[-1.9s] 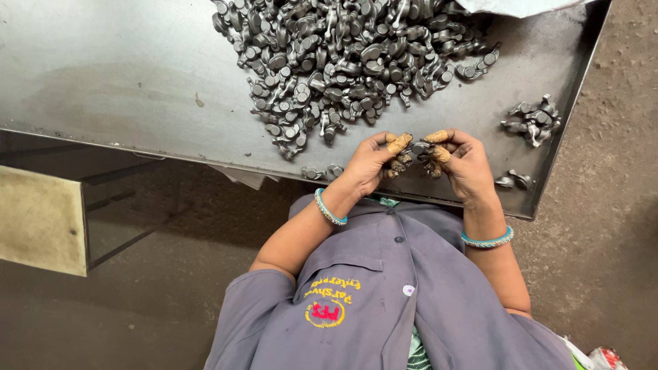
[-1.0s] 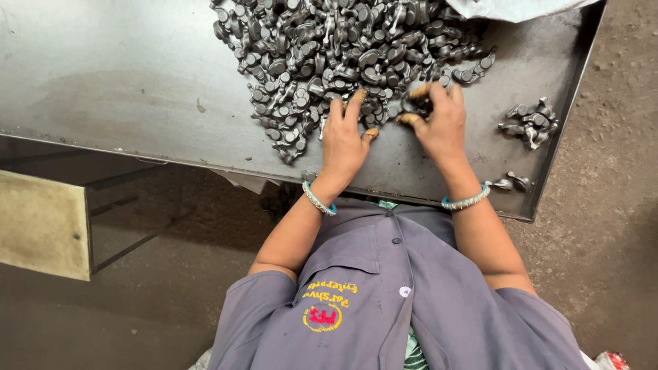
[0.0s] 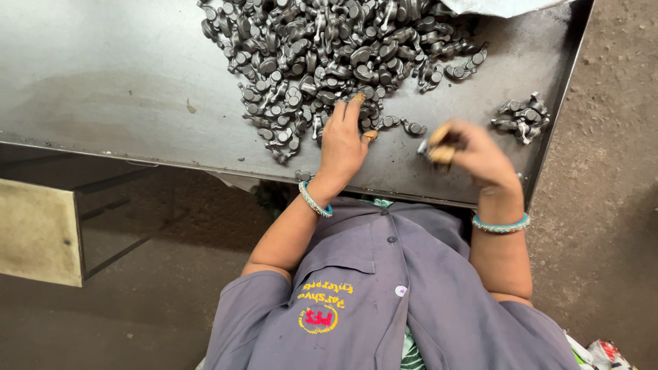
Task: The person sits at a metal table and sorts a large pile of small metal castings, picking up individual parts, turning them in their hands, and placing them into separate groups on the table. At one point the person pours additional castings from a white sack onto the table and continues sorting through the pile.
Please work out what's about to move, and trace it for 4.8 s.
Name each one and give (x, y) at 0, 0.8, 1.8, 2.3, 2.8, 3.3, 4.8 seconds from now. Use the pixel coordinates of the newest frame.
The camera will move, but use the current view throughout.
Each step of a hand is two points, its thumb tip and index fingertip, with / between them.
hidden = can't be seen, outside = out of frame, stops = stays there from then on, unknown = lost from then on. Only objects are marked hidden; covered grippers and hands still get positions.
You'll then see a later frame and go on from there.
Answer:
small metal casting: (427, 149) (442, 143) hidden hidden hidden hidden hidden
small metal casting: (413, 127) (413, 127) (410, 133) (412, 158) hidden hidden hidden
small metal casting: hidden (393, 147) (394, 149) (393, 147) (389, 149) (420, 147) (419, 161)
left hand: (374, 135)/(362, 96) (398, 160)/(393, 129) (386, 167)/(380, 143) (383, 165)/(376, 142) (371, 164)/(369, 136) (404, 157)/(404, 138) (391, 151)/(393, 131)
right hand: (432, 155)/(431, 141) (453, 140)/(444, 125) (415, 140)/(425, 127) (429, 157)/(428, 140) (397, 154)/(403, 137) (431, 150)/(428, 139) (431, 165)/(431, 153)

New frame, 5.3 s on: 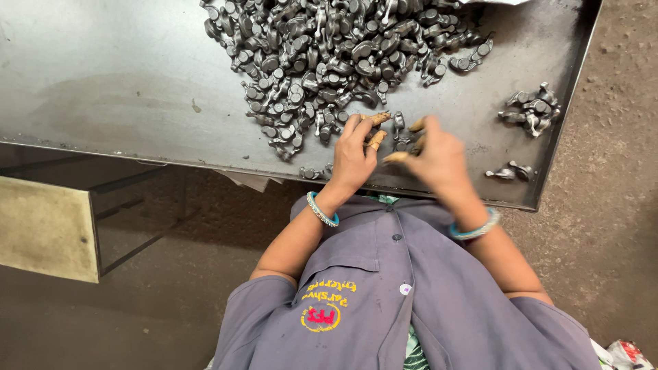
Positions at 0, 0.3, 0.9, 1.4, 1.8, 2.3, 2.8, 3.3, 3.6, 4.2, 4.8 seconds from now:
small metal casting: (403, 143) (409, 136) (447, 142) hidden hidden hidden hidden hidden hidden hidden hidden
small metal casting: (399, 122) (399, 122) (399, 122) (399, 122) (397, 132) (455, 144) (495, 82) hidden hidden hidden hidden
small metal casting: hidden hidden hidden hidden hidden hidden hidden (427, 127) (451, 150) (518, 46) hidden
left hand: (377, 136)/(377, 119) (373, 141)/(374, 121) (365, 149)/(365, 126) (319, 180)/(275, 127) (352, 172)/(312, 124) (385, 160)/(363, 114) (395, 158)/(371, 113) (400, 161)/(383, 115) (415, 157)/(406, 108) (365, 158)/(350, 128) (400, 150)/(393, 129)
right hand: (390, 159)/(417, 131) (403, 148)/(419, 134) (458, 153)/(439, 136) (462, 97)/(476, 70) (397, 142)/(404, 125) (468, 143)/(454, 128) (463, 125)/(473, 104) (422, 140)/(425, 119) (462, 150)/(466, 130) (503, 111)/(519, 83) (458, 161)/(471, 139)

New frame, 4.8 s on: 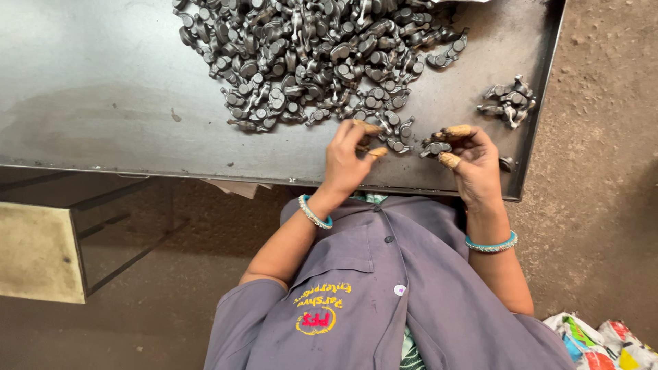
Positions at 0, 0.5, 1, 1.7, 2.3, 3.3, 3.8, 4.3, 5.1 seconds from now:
small metal casting: (436, 148) (418, 153) (427, 144) hidden hidden hidden hidden hidden hidden
small metal casting: hidden hidden (401, 147) (412, 155) (412, 151) hidden hidden hidden hidden
small metal casting: hidden hidden hidden hidden hidden (410, 131) (434, 135) (440, 95) hidden
small metal casting: hidden hidden hidden hidden hidden hidden hidden (393, 120) (414, 141)
left hand: (385, 148)/(377, 128) (398, 163)/(403, 149) (380, 144)/(378, 135) (392, 158)/(387, 137) (401, 162)/(393, 153) (371, 152)/(370, 117) (375, 151)/(379, 110) (383, 162)/(381, 145) (379, 163)/(374, 148)
right hand: (442, 156)/(453, 134) (430, 157)/(430, 143) (432, 136)/(438, 123) (417, 156)/(429, 137) (426, 153)/(433, 136) (397, 145)/(413, 124) (446, 137)/(433, 124) (441, 120)/(445, 99) (410, 152)/(418, 129)

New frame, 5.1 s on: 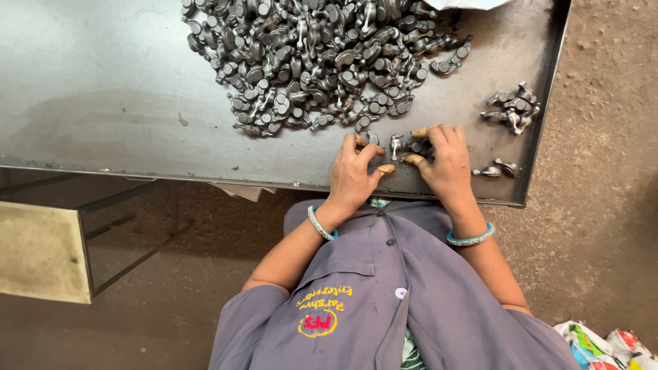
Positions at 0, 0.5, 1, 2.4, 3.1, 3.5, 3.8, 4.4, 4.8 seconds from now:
small metal casting: (417, 146) (427, 151) (462, 53) hidden hidden hidden hidden hidden hidden
small metal casting: hidden hidden hidden (389, 146) (399, 144) (427, 143) (431, 140) hidden hidden
small metal casting: hidden hidden hidden (377, 186) (369, 181) (384, 162) (385, 156) stops
left hand: (383, 168)/(378, 153) (378, 167)/(372, 151) (372, 160)/(358, 122) (379, 159)/(371, 128) (366, 185)/(364, 164) (387, 167)/(383, 154) (382, 160)/(381, 145) (363, 151)/(362, 139) (373, 151)/(372, 139)
right hand: (414, 157)/(421, 134) (433, 151)/(438, 138) (460, 106)/(480, 77) (420, 142)/(424, 129) (393, 150)/(407, 133) (437, 149)/(451, 126) (445, 142)/(445, 130) (471, 101)/(484, 87) (397, 163)/(401, 147)

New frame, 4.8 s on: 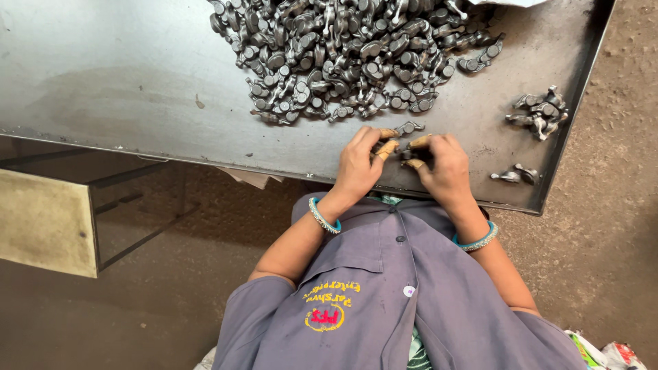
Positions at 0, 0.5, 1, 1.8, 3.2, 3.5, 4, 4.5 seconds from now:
small metal casting: (409, 128) (409, 128) (409, 128) (403, 131) (441, 135) hidden hidden hidden
small metal casting: (405, 153) (424, 150) (425, 149) hidden hidden hidden hidden hidden
small metal casting: hidden hidden hidden hidden hidden (422, 103) (431, 132) (441, 134)
left hand: (388, 147)/(388, 135) (408, 148)/(415, 139) (406, 143)/(412, 139) (373, 134)/(374, 104) (402, 140)/(399, 131) (400, 137)/(391, 91) (399, 140)/(400, 95) (395, 150)/(401, 110)
right hand: (412, 161)/(418, 145) (433, 155)/(444, 143) (439, 151)/(441, 141) (408, 138)/(403, 127) (449, 125)/(456, 114) (425, 124)/(420, 105) (433, 148)/(448, 123) (451, 139)/(456, 123)

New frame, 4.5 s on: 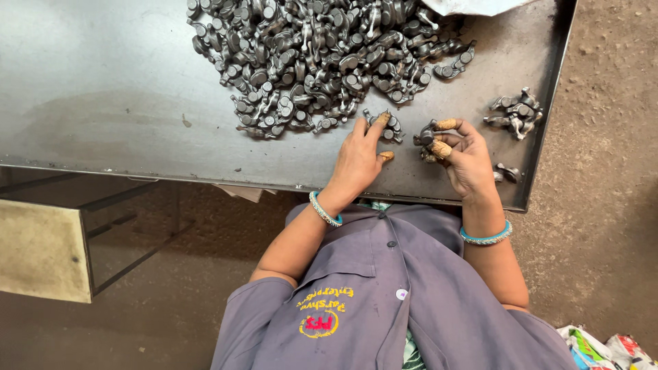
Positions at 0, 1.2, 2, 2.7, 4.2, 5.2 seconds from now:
small metal casting: hidden (395, 147) (395, 147) (412, 140) hidden hidden
small metal casting: hidden hidden hidden (379, 152) (411, 151) hidden
small metal casting: hidden (376, 121) (377, 125) (390, 129) stops
left hand: (383, 156)/(385, 117) (380, 159)/(368, 129) (360, 146)/(365, 123) (397, 162)/(388, 132) (395, 153)/(396, 143) (341, 144)/(328, 115)
right hand: (435, 143)/(439, 127) (417, 148)/(429, 123) (464, 102)/(489, 71) (427, 142)/(434, 126) (420, 154)/(418, 141) (373, 144)/(393, 123)

